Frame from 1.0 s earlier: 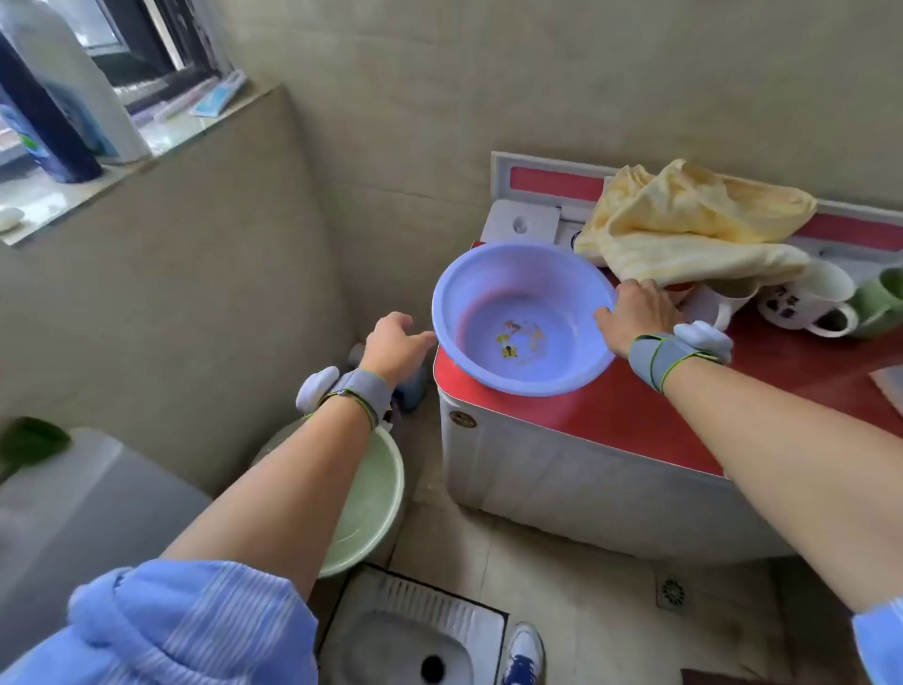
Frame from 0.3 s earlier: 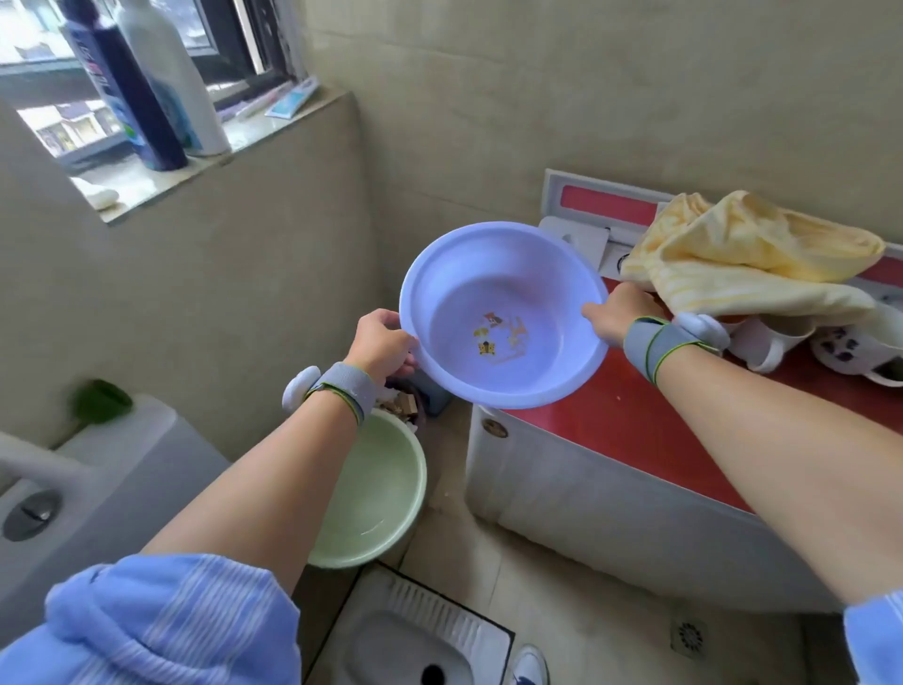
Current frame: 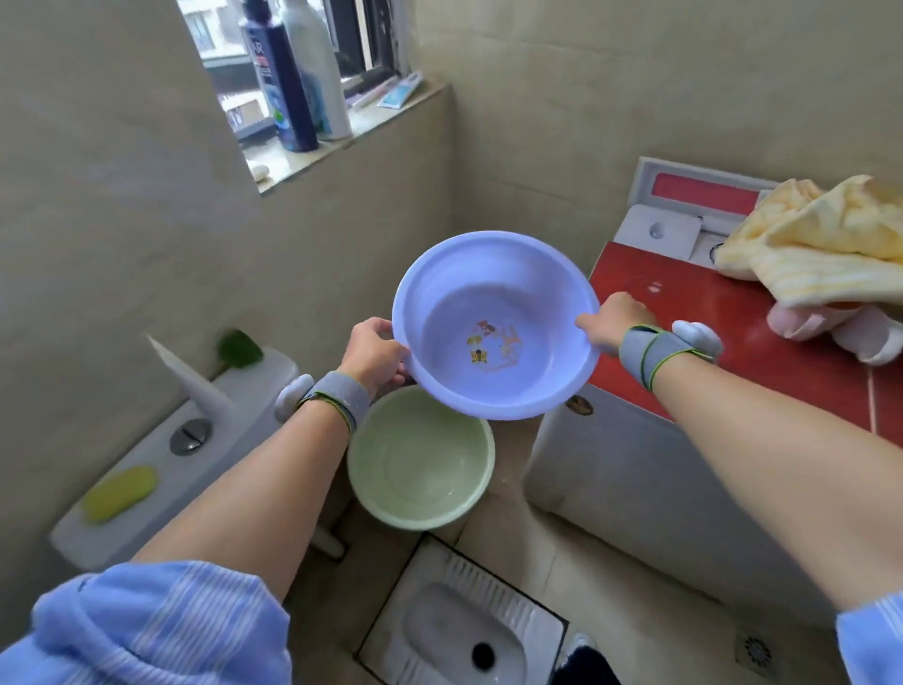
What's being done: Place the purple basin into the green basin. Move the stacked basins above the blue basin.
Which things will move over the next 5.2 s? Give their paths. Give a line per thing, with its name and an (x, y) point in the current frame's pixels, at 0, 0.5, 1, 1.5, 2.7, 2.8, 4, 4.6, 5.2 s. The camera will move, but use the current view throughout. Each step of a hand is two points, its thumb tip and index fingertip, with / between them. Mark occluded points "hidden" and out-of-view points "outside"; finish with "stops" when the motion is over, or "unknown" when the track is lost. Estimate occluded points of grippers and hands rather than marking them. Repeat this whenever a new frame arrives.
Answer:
small purple basin: (497, 325) (427, 395) (415, 442) (417, 457) (440, 457) (443, 461) (532, 553) outside hidden
pale green basin: (420, 458) (420, 458) (420, 458) (420, 458) (441, 462) (442, 467) (514, 544) outside outside
left hand: (403, 360)/(403, 332) (355, 445)/(353, 425) (372, 476)/(370, 476) (388, 486)/(386, 492) (405, 470)/(394, 469) (405, 475)/(399, 473) (389, 560)/(396, 544) outside outside
right hand: (583, 323)/(599, 331) (497, 371)/(503, 378) (465, 415)/(472, 415) (465, 434)/(471, 431) (468, 437)/(470, 437) (472, 441)/(475, 442) (667, 548)/(682, 569) outside unknown

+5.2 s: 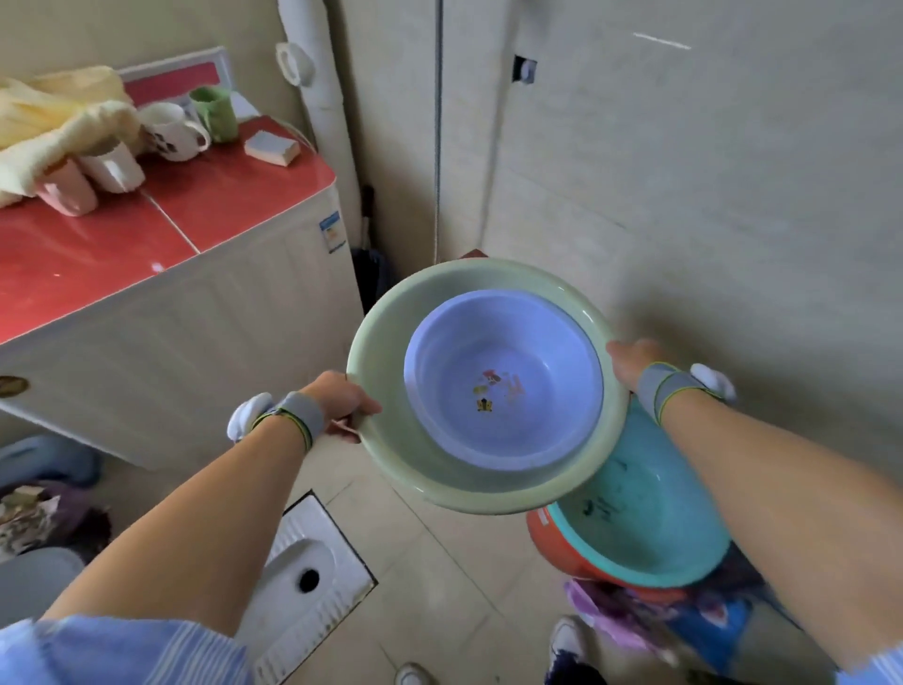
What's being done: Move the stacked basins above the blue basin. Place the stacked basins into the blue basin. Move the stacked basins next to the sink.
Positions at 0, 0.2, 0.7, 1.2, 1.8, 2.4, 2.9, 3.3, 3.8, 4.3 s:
small purple basin: (504, 380) (576, 402) (662, 460) (657, 481) (637, 484) (632, 486) (640, 483) (638, 449) (546, 458) outside
pale green basin: (488, 386) (562, 407) (648, 465) (645, 482) (627, 484) (622, 485) (629, 484) (626, 450) (533, 465) outside
large turquoise blue basin: (635, 491) (635, 491) (635, 491) (635, 491) (635, 491) (629, 483) (637, 483) (631, 449) (538, 456) (287, 670)
left hand: (378, 415)/(375, 405) (461, 427)/(447, 423) (556, 482)/(542, 478) (566, 487)/(563, 480) (563, 488)/(543, 476) (566, 490)/(541, 490) (564, 484)/(544, 489) (553, 461)/(526, 466) (443, 507)/(414, 526) outside
right hand: (609, 343)/(623, 360) (665, 385)/(695, 386) (740, 457)/(754, 466) (724, 490)/(738, 499) (708, 495)/(721, 498) (717, 496)/(729, 503) (727, 485)/(731, 485) (741, 444)/(739, 442) (647, 403)/(646, 396) (400, 497)/(397, 484)

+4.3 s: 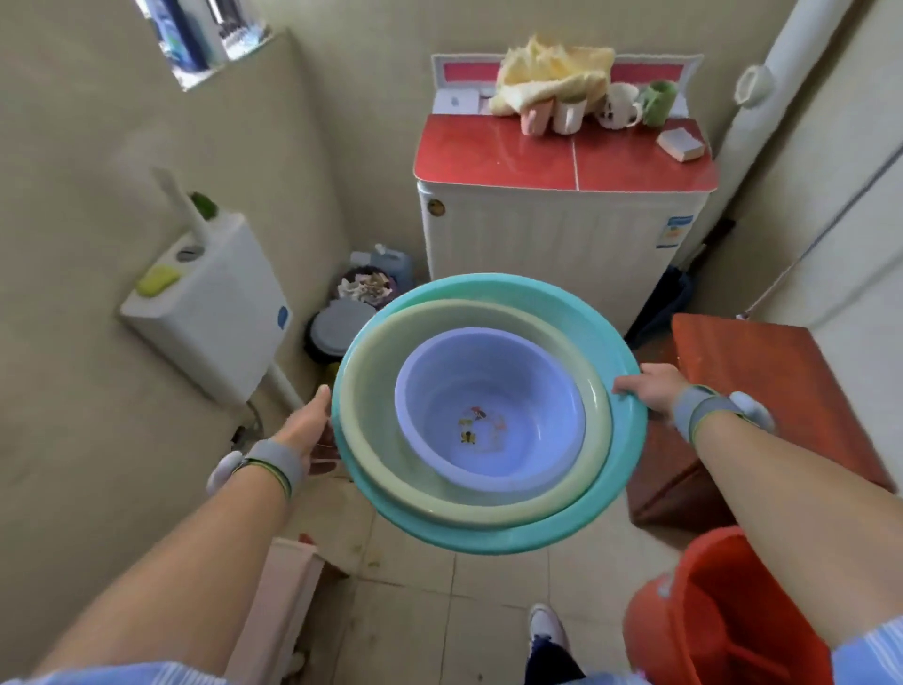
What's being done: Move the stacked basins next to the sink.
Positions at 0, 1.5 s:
small purple basin: (490, 410) (208, 581)
pale green basin: (476, 414) (205, 597)
large turquoise blue basin: (490, 412) (200, 581)
left hand: (328, 382)/(340, 426) outside
right hand: (616, 396)/(619, 390) (247, 484)/(256, 474)

